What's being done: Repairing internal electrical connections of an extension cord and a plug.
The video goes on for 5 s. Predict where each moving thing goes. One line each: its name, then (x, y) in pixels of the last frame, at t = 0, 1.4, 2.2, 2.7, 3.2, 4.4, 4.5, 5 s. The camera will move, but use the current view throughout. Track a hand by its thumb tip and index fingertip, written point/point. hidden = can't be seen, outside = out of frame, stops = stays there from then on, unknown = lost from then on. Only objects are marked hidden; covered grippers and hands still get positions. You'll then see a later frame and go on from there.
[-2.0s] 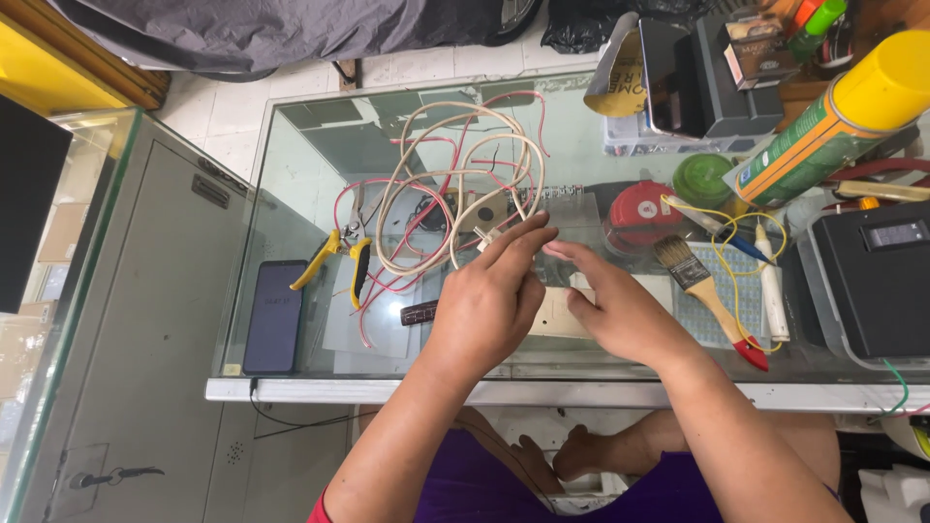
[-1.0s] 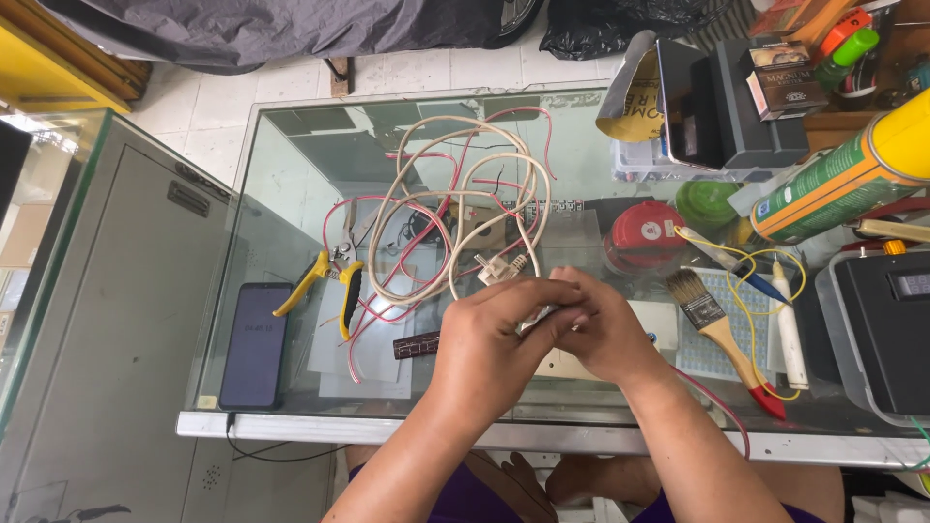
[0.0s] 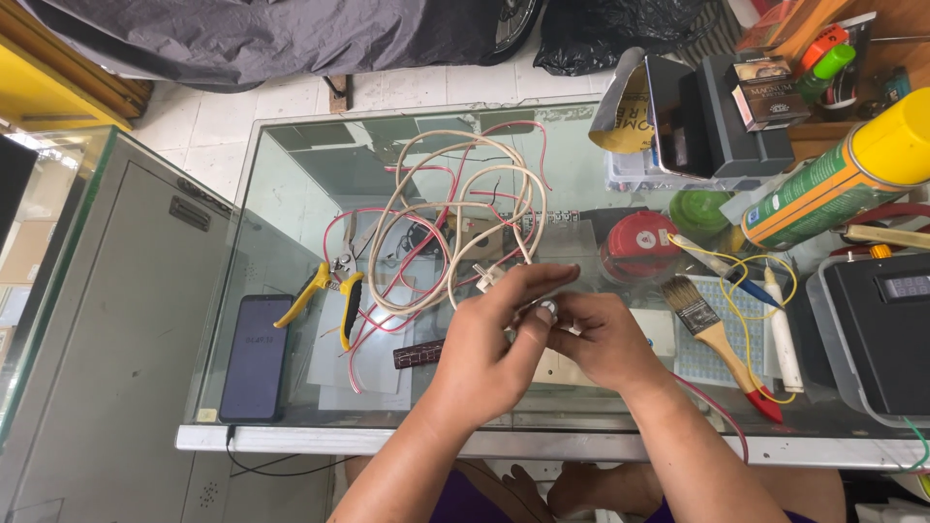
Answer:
clear-handled tester screwdriver: (546, 309) (553, 317) (543, 304) (536, 334) (534, 334) (551, 361) (555, 368) (545, 367)
left hand: (548, 310)/(570, 280) (574, 318)/(567, 301) (564, 324)/(547, 294) (550, 345)/(544, 319) (544, 347)/(545, 318) (551, 379)/(584, 353) (539, 389)/(588, 351) (561, 375)/(568, 358)
right hand: (526, 323)/(545, 337) (521, 326)/(530, 326) (527, 329)/(545, 319) (527, 362)/(528, 354) (522, 367)/(521, 348) (539, 377)/(528, 368) (547, 375)/(542, 374) (534, 373)/(531, 359)

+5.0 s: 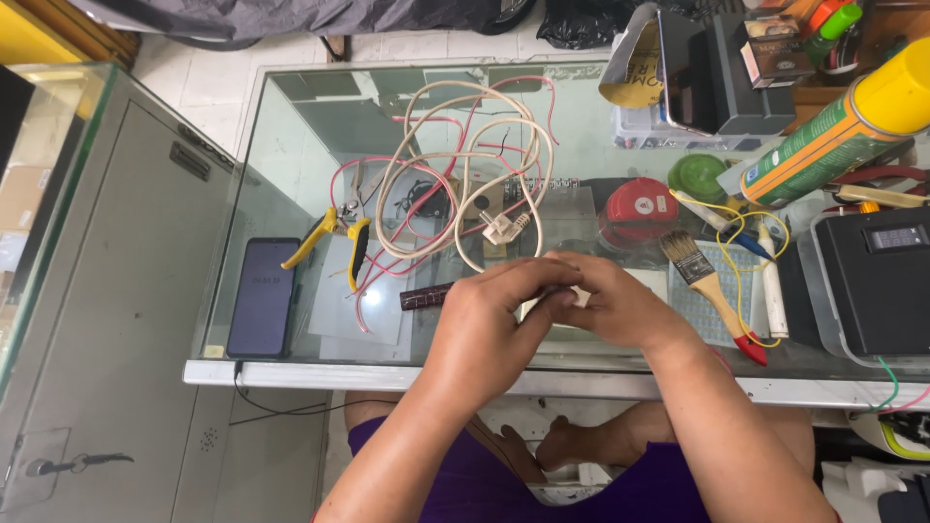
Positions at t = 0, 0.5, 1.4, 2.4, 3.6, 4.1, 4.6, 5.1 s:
clear-handled tester screwdriver: (549, 293) (513, 286) (556, 283) (544, 293) (550, 288) (555, 291) (545, 281) (579, 283)
left hand: (566, 293)/(575, 276) (539, 295)/(531, 272) (562, 281)/(573, 267) (571, 291)/(575, 280) (562, 286)/(580, 268) (574, 293)/(586, 268) (563, 300)/(567, 274) (572, 304)/(587, 278)
right hand: (537, 306)/(534, 293) (521, 304)/(523, 290) (534, 300)/(546, 302) (528, 304)/(536, 296) (531, 309)/(528, 310) (528, 307)/(528, 300) (663, 308)/(659, 271) (683, 353)/(677, 345)

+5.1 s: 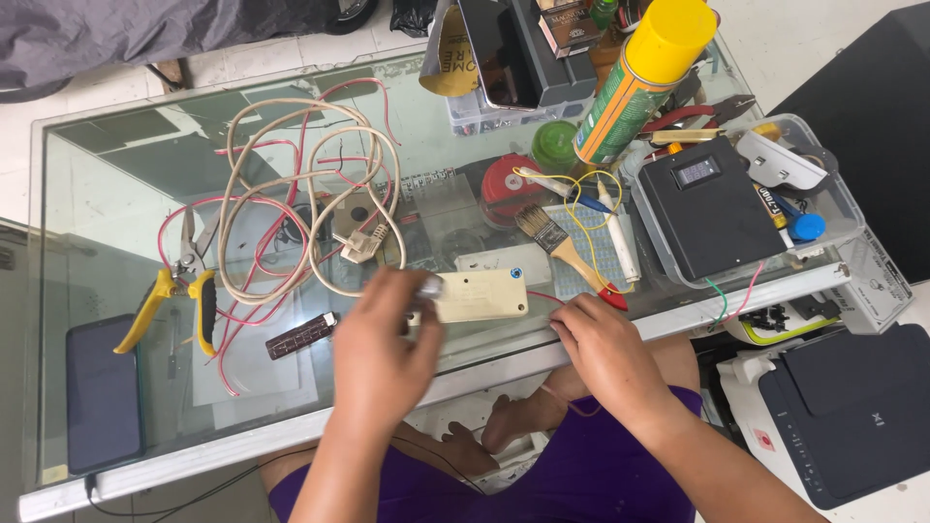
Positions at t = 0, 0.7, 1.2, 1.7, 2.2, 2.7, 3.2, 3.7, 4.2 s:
clear-handled tester screwdriver: (427, 289) (472, 343) (460, 340) (429, 294) (440, 287) (479, 312) (522, 296) (518, 282) (516, 296)
cream power strip with red cord: (466, 296) (461, 298) (460, 299) (445, 301) (444, 300) (444, 297) (449, 301) (440, 303) (436, 301)
left hand: (426, 311)/(434, 282) (453, 334)/(469, 302) (460, 344)/(468, 305) (462, 289)/(469, 268) (462, 290)/(469, 286) (498, 315)/(496, 299) (511, 310)/(506, 289) (487, 308)/(496, 296) (491, 312)/(500, 301)
right hand: (556, 322)/(551, 316) (530, 312)/(526, 307) (517, 332)/(517, 264) (500, 325)/(493, 266) (500, 324)/(491, 264) (497, 325)/(490, 265) (546, 313)/(532, 251) (512, 302)/(501, 264) (504, 306)/(499, 285)

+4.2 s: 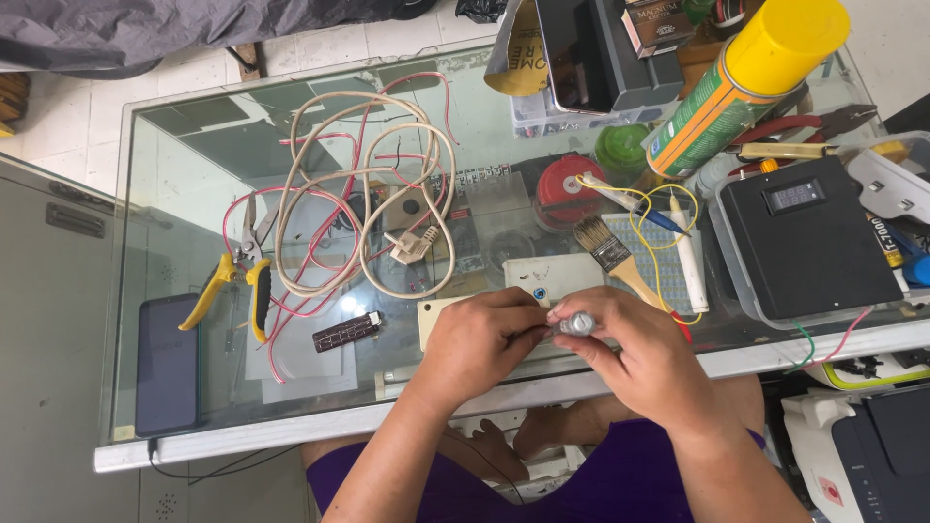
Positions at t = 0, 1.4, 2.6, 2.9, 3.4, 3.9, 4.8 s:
left hand: (541, 333)/(551, 322) (546, 347)/(549, 319) (557, 341)/(556, 340) (553, 339)/(544, 337) (574, 352)/(566, 314) (570, 346)/(563, 321) (568, 336)/(563, 324)
right hand: (558, 335)/(555, 313) (538, 336)/(536, 314) (574, 348)/(560, 310) (539, 344)/(563, 322) (558, 333)/(575, 303) (556, 337)/(557, 321) (556, 332)/(580, 308)

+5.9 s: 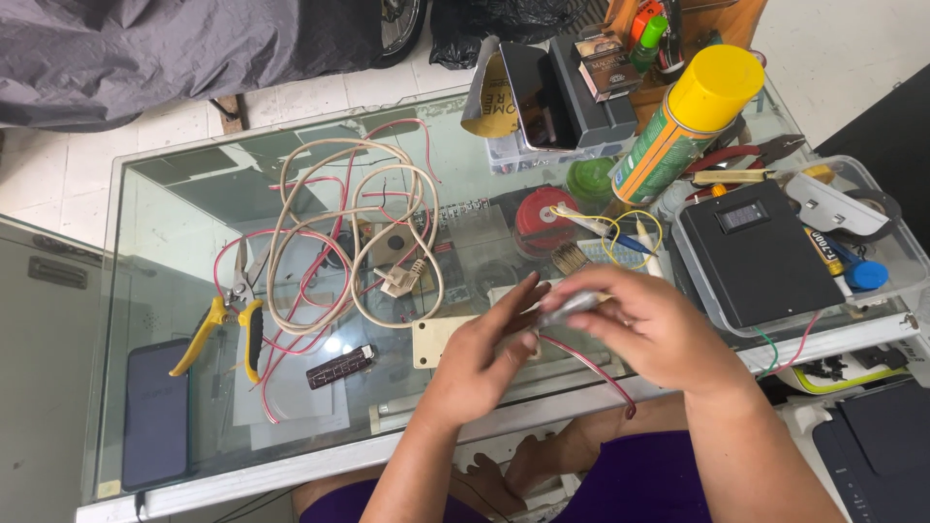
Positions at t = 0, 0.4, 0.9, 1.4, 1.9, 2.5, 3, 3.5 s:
clear-handled tester screwdriver: (570, 307) (567, 287) (557, 285) (524, 309) (552, 288) (547, 288) (552, 294) hidden
left hand: (527, 338)/(539, 284) (484, 300)/(491, 259) (490, 303)/(497, 263) (539, 323)/(519, 292) (556, 292)/(574, 263) (502, 285)/(506, 256) (554, 298)/(574, 267) (560, 295)/(579, 272)
right hand: (576, 320)/(558, 286) (584, 289)/(567, 246) (557, 296)/(548, 259) (511, 322)/(514, 307) (546, 307)/(542, 300) (539, 310)/(527, 295) (546, 314)/(545, 315) (538, 311)/(527, 308)

